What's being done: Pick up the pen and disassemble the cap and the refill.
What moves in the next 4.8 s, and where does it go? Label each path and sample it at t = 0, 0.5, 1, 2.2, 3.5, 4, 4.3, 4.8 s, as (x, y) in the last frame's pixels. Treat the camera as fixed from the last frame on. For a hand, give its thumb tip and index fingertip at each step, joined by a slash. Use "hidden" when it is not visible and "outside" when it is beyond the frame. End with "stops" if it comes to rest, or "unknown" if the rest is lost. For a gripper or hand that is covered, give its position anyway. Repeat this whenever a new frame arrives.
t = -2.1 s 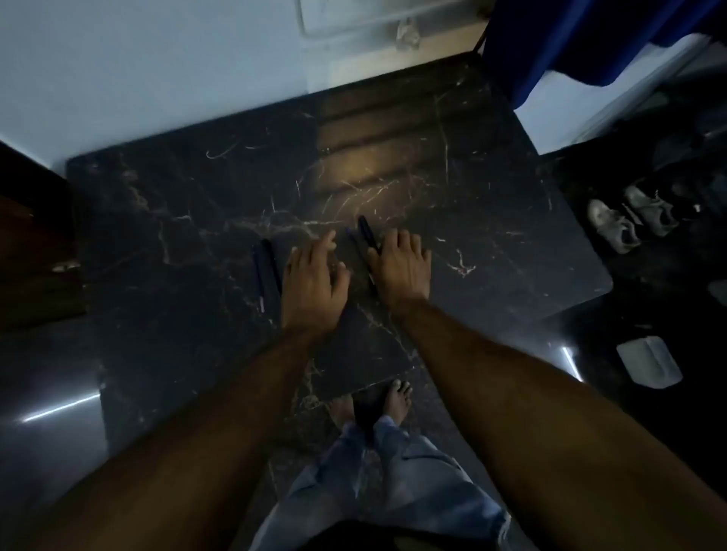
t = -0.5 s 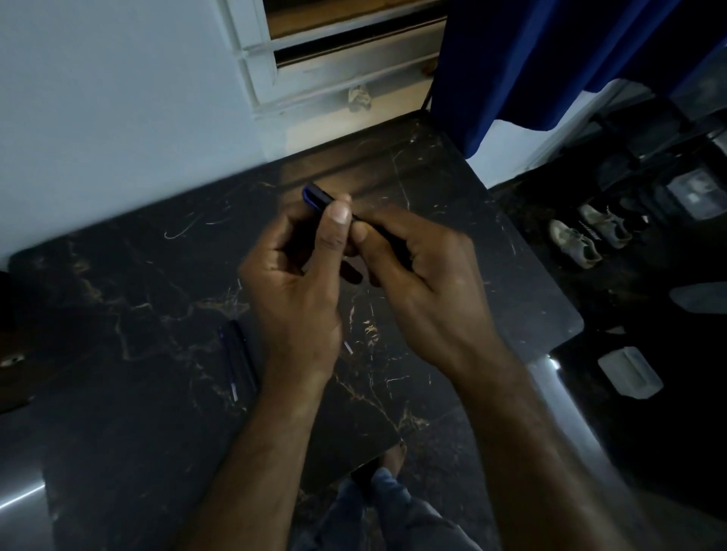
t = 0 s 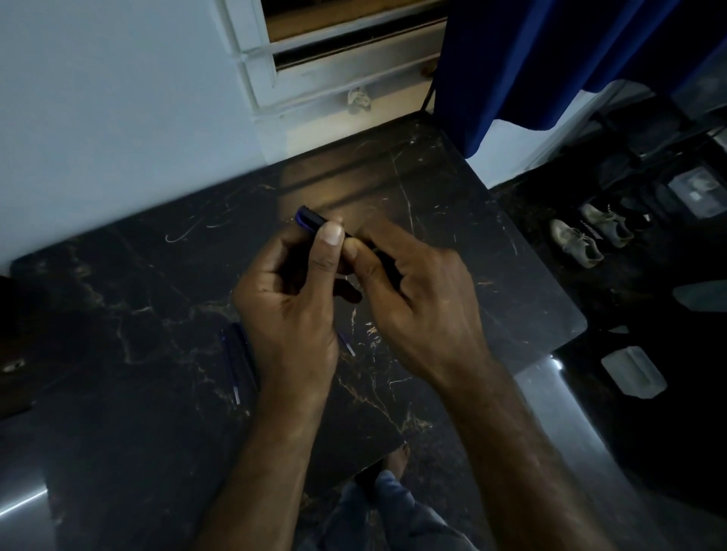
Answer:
black pen barrel: (373, 257) (390, 279) (400, 302) (454, 257) (445, 246) (452, 239) (454, 240) (473, 244)
dark pen cap: (312, 222) (320, 307) (348, 307) hidden hidden hidden hidden hidden
blue-tipped pen grip section: hidden (370, 259) (381, 279) (396, 213) (374, 207) (382, 202) (381, 203) (396, 197)
left hand: (325, 230)/(338, 228) (335, 307)/(331, 295) (356, 311)/(352, 292) (410, 199)/(389, 251) (388, 206)/(385, 235) (396, 199)/(396, 191) (397, 196)/(391, 220) (401, 194)/(401, 207)
right hand: (358, 239)/(350, 243) (402, 273)/(378, 300) (414, 299)/(389, 322) (437, 255)/(434, 240) (416, 244)/(418, 219) (426, 242)/(424, 219) (429, 243)/(428, 217) (446, 245)/(446, 222)

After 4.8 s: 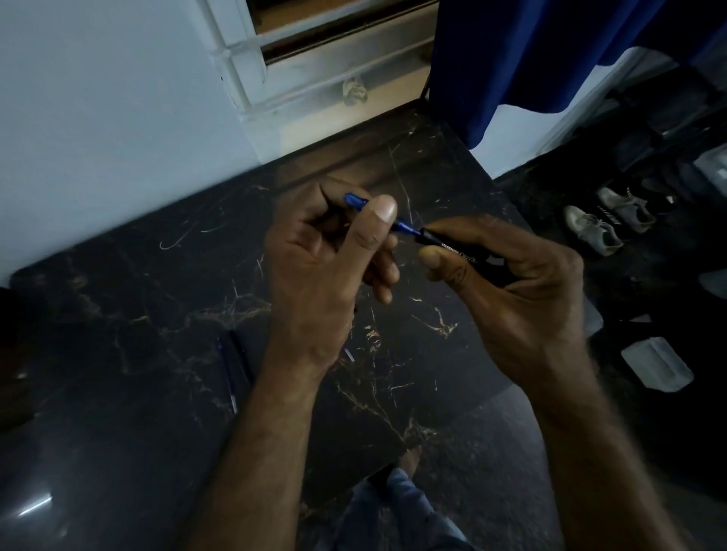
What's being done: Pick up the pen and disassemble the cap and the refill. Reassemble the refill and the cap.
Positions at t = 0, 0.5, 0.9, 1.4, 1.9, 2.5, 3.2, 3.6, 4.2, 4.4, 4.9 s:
black pen barrel: (460, 251) (478, 260) (497, 253) (493, 285) (487, 288) (509, 261) (491, 296) (486, 293) (472, 298) stops
blue-tipped pen grip section: (363, 206) (382, 192) (318, 180) (346, 319) (342, 324) (360, 337) stops
blue ink refill: (407, 229) (438, 226) (437, 218) (437, 259) (429, 260) (348, 136) (379, 307) stops
blue ink refill: (348, 353) (348, 353) (348, 353) (348, 353) (348, 353) (348, 353) (348, 353) (348, 353) (335, 335) (332, 335) (328, 333)
left hand: (376, 199)/(376, 214) (379, 207)/(392, 191) (308, 184)/(320, 174) (356, 326)/(359, 307) (359, 313)/(357, 294) (244, 113)/(251, 95) (369, 279)/(362, 275) (361, 273)/(347, 270) (335, 320)/(329, 335) (335, 322)/(327, 339) (329, 324)/(323, 340)
right hand: (429, 253)/(429, 228) (444, 251)/(431, 227) (446, 243)/(453, 247) (451, 277)/(455, 278) (440, 281)/(445, 279) (462, 251)/(465, 249) (447, 283)/(444, 282) (442, 285)/(440, 282) (433, 291)/(430, 286) stops

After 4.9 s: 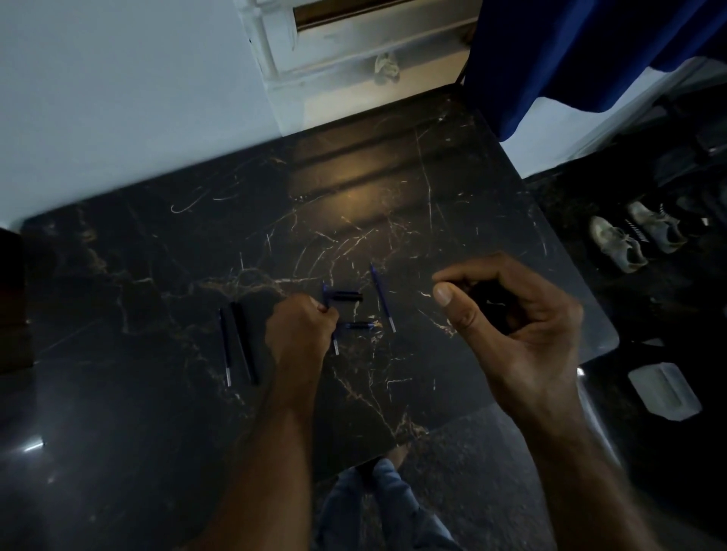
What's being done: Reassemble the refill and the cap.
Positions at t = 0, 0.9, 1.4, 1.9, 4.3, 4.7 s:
black pen barrel: (486, 299) (461, 304) (481, 268) (507, 220) hidden hidden
blue ink refill: (331, 318) (324, 309) (448, 75) (507, 110) hidden hidden
left hand: (333, 309)/(325, 324) (332, 297)/(325, 307) (429, 102)/(443, 82) (494, 153)/(499, 138) unknown
right hand: (444, 290)/(440, 284) (444, 298)/(422, 281) unknown

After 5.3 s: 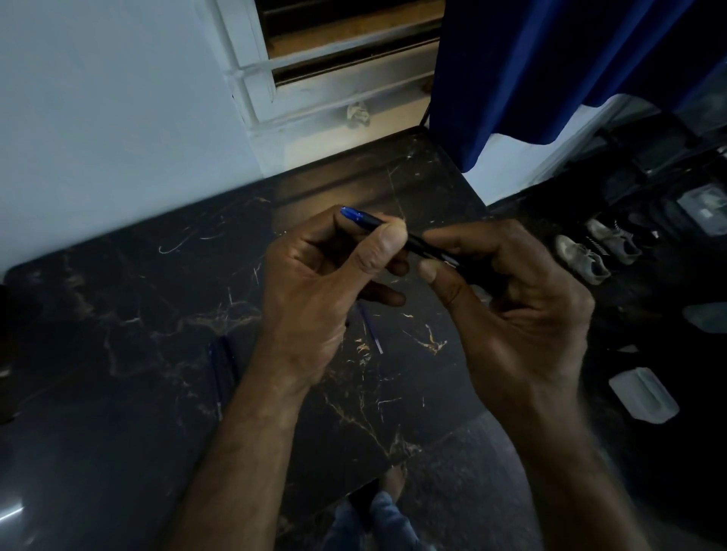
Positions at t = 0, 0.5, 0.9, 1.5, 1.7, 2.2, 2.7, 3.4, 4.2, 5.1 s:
black pen barrel: (449, 259) (395, 275) (389, 266) (384, 262) (386, 256) (379, 234) (369, 228) (348, 244) (395, 259) (366, 276)
dark pen cap: hidden (322, 319) (322, 319) (322, 319) (322, 319) (322, 319) (322, 319) (322, 319) (330, 307) (317, 297)
blue-tipped pen grip section: (368, 222) (296, 245) (302, 253) (324, 227) (337, 215) (328, 188) (326, 192) (309, 214) (368, 235) (351, 252)
left hand: (388, 238)/(397, 224) (321, 258)/(328, 245) (325, 259)/(331, 244) (343, 244)/(350, 241) (353, 234)/(358, 231) (345, 207)/(354, 210) (345, 213)/(351, 217) (325, 235)/(334, 233) (334, 310)/(335, 298) (303, 280)/(357, 291)
right hand: (427, 262)/(435, 240) (387, 285)/(404, 248) (386, 274)/(400, 256) (409, 252)/(389, 287) (388, 264)/(394, 259) (373, 235)/(381, 233) (366, 238)/(376, 245) (365, 247)/(364, 276) (409, 264)/(400, 273) (369, 292)/(363, 288)

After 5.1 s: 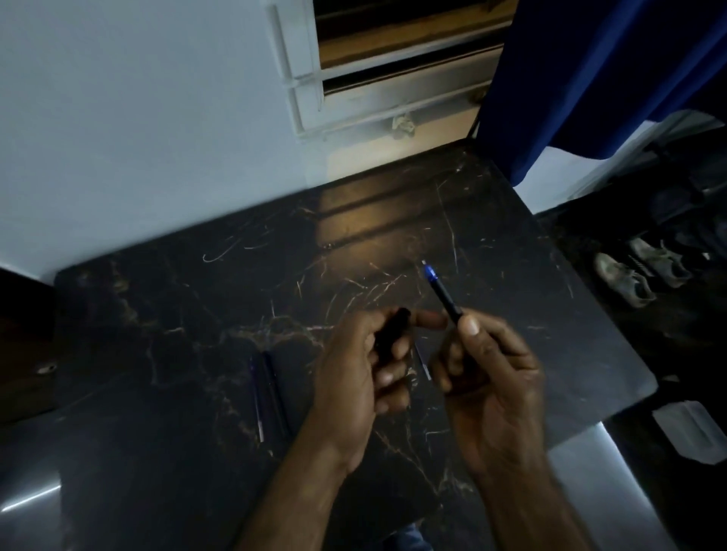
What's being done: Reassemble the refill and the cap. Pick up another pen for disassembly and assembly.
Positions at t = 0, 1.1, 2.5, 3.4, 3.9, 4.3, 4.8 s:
black pen barrel: (452, 311) (448, 263) (410, 358) (410, 341) (399, 343) stops
dark pen cap: (392, 329) (407, 211) (416, 332) (399, 320) stops
left hand: (380, 312)/(437, 325) (428, 219)/(450, 241) (296, 377)/(312, 370) (346, 372)/(361, 365) (335, 391)/(350, 386) (251, 417)/(267, 408) (199, 384)/(210, 377)
right hand: (454, 329)/(449, 325) (471, 284)/(461, 269) (413, 354)/(423, 346) (405, 341)/(413, 337) (428, 341)/(431, 339) (393, 348)/(393, 350) (267, 388)/(278, 383)

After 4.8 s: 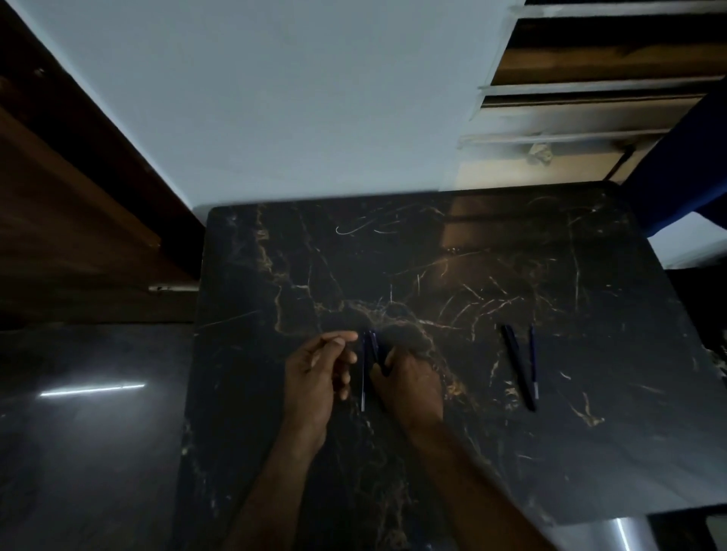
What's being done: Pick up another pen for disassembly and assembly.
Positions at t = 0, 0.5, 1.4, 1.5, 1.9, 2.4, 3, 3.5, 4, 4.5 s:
black pen with blue tip: (381, 364) (421, 342) (615, 401) (623, 408) (561, 433) (549, 404) (574, 361) (603, 350) (598, 332) (588, 328)
dark pen cap with blue clip: (375, 343) (411, 313) (451, 286) (409, 286) (393, 367) hidden hidden hidden hidden hidden
left hand: (338, 343)/(355, 340) (411, 327)/(412, 323) (449, 296)/(457, 291) (407, 292)/(401, 286) (396, 382)/(392, 368) (438, 339)/(440, 319) (548, 326)/(559, 318) (607, 298)/(583, 297) (571, 294)/(583, 269) (561, 293)/(563, 301)
right hand: (376, 365)/(383, 363) (411, 354)/(413, 345) (604, 400)/(557, 419) (635, 409)/(555, 420) (579, 435)/(507, 421) (554, 409)/(501, 402) (577, 376)/(545, 392) (570, 351)/(538, 347) (574, 336)/(543, 342) (565, 330)/(535, 332)

